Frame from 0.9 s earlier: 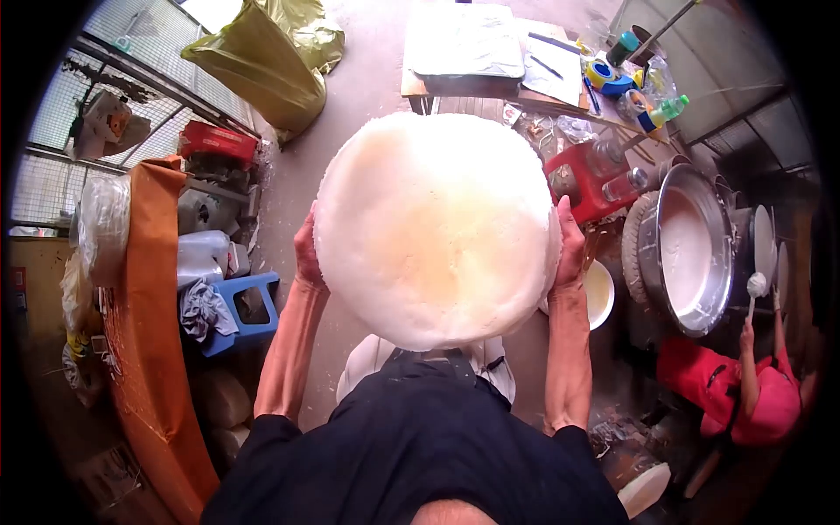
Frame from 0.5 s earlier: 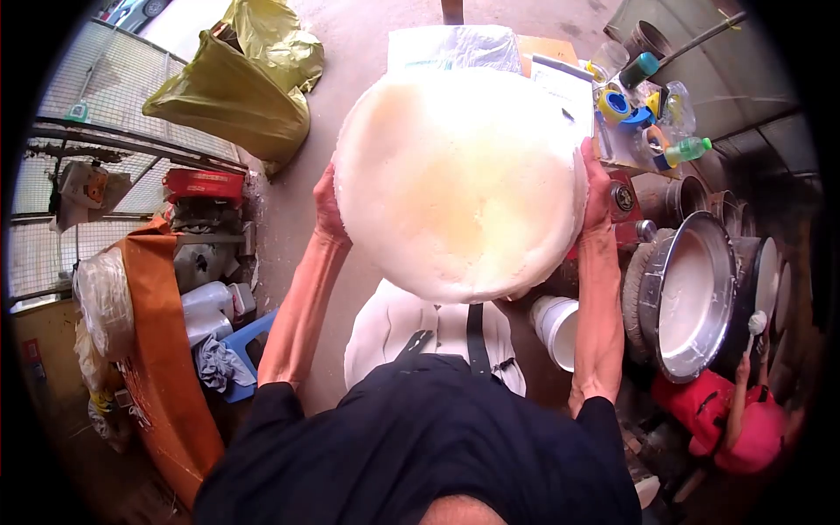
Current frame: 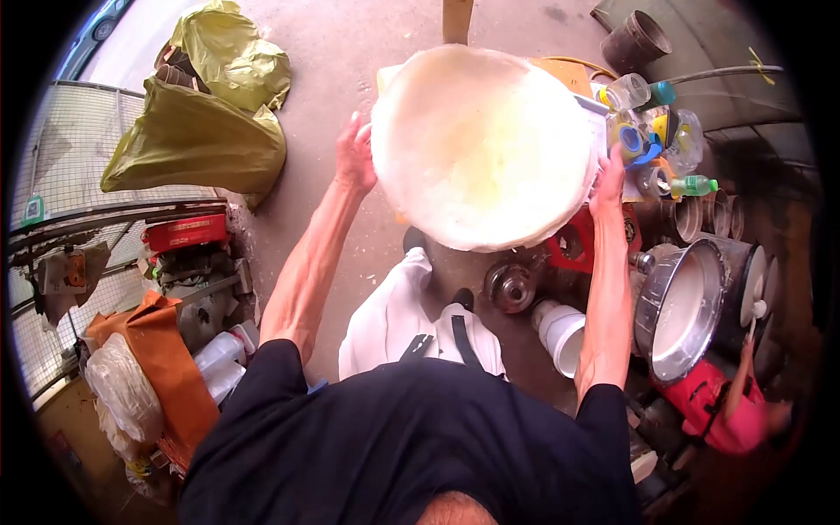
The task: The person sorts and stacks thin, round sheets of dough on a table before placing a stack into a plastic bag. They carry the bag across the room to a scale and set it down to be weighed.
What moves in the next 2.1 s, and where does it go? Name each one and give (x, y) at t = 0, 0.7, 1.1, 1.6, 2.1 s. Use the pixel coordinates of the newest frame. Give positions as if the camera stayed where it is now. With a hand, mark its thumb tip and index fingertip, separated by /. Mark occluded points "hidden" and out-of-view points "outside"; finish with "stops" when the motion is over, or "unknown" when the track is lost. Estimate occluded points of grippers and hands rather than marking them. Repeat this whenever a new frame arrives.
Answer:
left hand: (359, 117)/(390, 119) (319, 233)/(335, 243) (365, 149)/(363, 151) (374, 128)/(383, 133) (381, 128)/(390, 131)
right hand: (619, 145)/(585, 147) (549, 278)/(533, 289) (566, 152)/(583, 153) (567, 155)/(552, 149) (559, 160)/(563, 147)

